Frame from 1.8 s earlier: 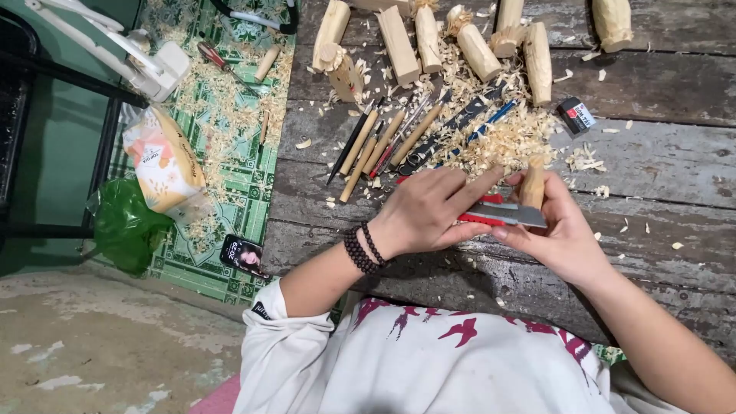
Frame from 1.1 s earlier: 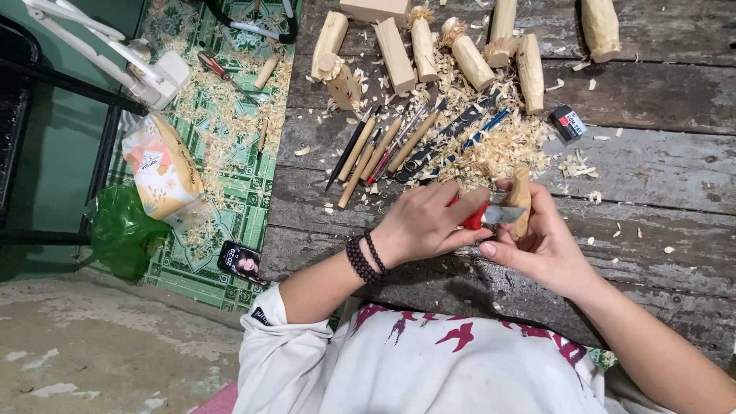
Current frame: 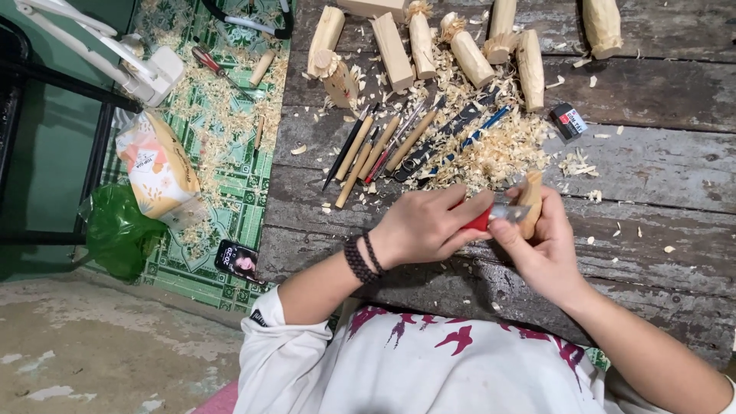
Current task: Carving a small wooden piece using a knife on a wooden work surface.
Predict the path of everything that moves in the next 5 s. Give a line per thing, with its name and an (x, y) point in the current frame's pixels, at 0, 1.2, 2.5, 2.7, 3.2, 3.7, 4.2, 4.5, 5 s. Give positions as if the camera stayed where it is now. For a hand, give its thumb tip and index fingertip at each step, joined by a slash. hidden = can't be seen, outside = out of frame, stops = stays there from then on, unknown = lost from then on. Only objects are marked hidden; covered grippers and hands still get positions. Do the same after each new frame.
small tapered wooden carving piece: (529, 205) (525, 204) (515, 210) (515, 210) (519, 209) (517, 205) (519, 205) (516, 204) (523, 201)
left hand: (484, 231)/(499, 185) (484, 229)/(491, 189) (472, 234)/(491, 196) (475, 234)/(491, 194) (477, 221)/(491, 188) (474, 222)/(491, 189) (481, 221)/(492, 188) (471, 228)/(495, 201) (474, 227)/(499, 194)
right hand: (495, 222)/(510, 195) (497, 213)/(508, 206) (471, 249)/(501, 200) (472, 236)/(499, 209) (482, 223)/(503, 211) (480, 222)/(502, 212) (490, 215)/(507, 211) (471, 237)/(502, 195) (476, 237)/(508, 193)

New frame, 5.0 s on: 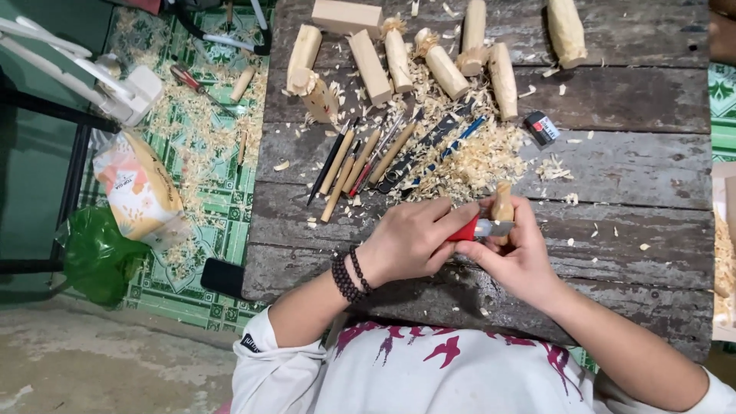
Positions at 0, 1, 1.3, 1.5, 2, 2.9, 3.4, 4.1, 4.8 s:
red utility knife: (463, 230) (468, 208) (458, 223) (461, 215) (463, 216) (462, 219) (461, 223) (454, 208) (423, 192)
small tapered wooden carving piece: (501, 210) (497, 217) (497, 205) (494, 206) (494, 207) (491, 211) (494, 207) (489, 205) (505, 189)
left hand: (457, 238)/(478, 204) (456, 217)/(469, 178) (445, 235)/(464, 201) (448, 224)/(464, 186) (453, 224)/(468, 188) (448, 226)/(466, 191) (453, 229)/(466, 198) (458, 215)/(467, 181) (424, 198)/(432, 151)
right hand: (459, 247)/(487, 202) (473, 214)/(483, 228) (463, 236)/(485, 206) (469, 222)/(487, 214) (473, 226)/(492, 215) (471, 228)/(488, 218) (460, 233)/(482, 198) (463, 215)/(476, 208) (493, 196)/(502, 170)

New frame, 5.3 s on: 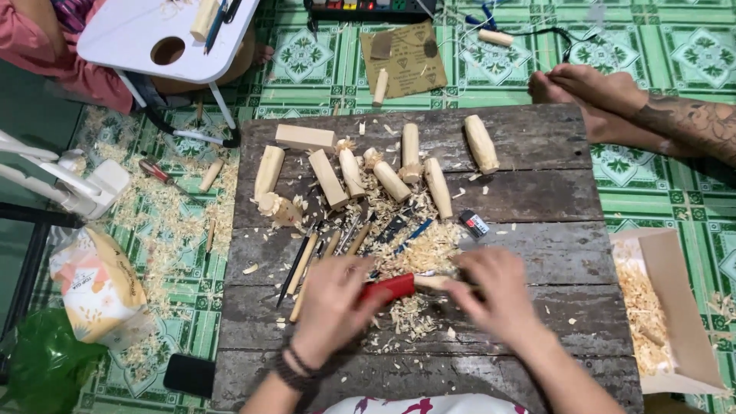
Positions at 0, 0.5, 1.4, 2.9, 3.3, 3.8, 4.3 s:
low weathered wooden table: (420, 253) (436, 242) (424, 252) (381, 248) (364, 236) stops
left hand: (393, 290)/(377, 260) (230, 276)/(221, 272) (230, 269)/(232, 268) (212, 259)/(205, 274) (202, 269)/(198, 282) (197, 271)/(194, 285) (184, 282)/(185, 295)
right hand: (447, 282)/(454, 260) (615, 220)/(621, 223) (597, 224)/(612, 234) (684, 115)/(685, 104) (665, 124)/(657, 104) (664, 134)/(657, 111) (660, 139)/(655, 118)

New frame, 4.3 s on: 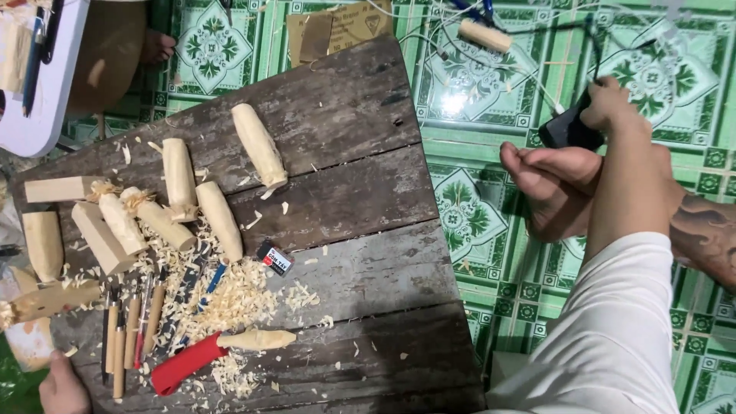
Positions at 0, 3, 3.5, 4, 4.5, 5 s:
black charging cable: (596, 48) hidden hidden hidden (253, 260) (263, 251)
left hand: (54, 354)/(72, 360) outside outside outside outside outside

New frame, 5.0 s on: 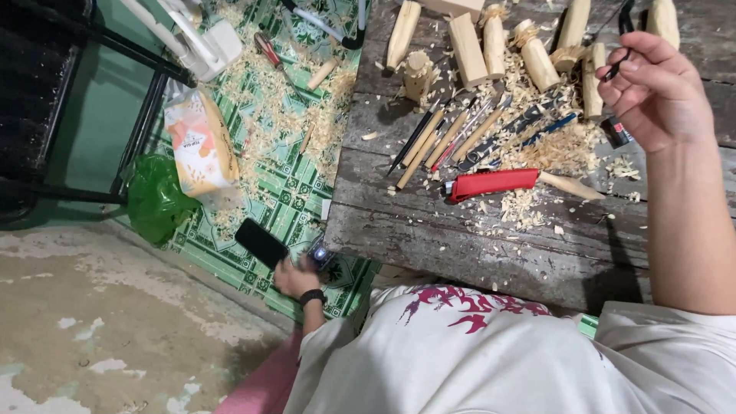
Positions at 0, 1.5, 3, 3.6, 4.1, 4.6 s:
purple device with indicator light: (319, 254) hidden hidden hidden outside outside
black charging cable: (623, 34) outside hidden hidden hidden outside
right hand: (629, 66)/(630, 37) outside outside unknown

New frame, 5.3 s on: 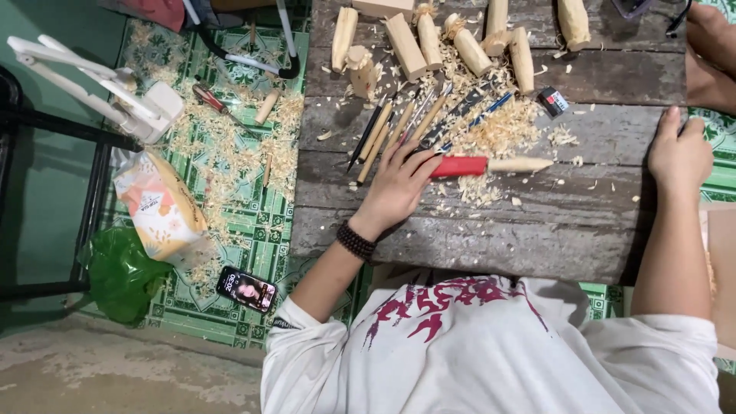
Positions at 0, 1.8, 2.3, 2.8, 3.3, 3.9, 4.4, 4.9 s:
red utility knife: (455, 167) (455, 167) (455, 167) (455, 167) (460, 164) (486, 136) (487, 150) (478, 156)
small tapered wooden carving piece: (520, 164) (520, 164) (520, 164) (520, 164) (520, 164) (541, 130) (529, 150) (530, 152)
purple device with indicator light: (633, 7) hidden (636, 0) hidden hidden outside stops
left hand: (428, 180)/(437, 157) (450, 139)/(458, 119) (424, 145)/(443, 124) (444, 151)/(448, 132) (457, 176)/(448, 155) (483, 154)/(492, 116) (499, 167)/(513, 128) (487, 165)/(481, 133)

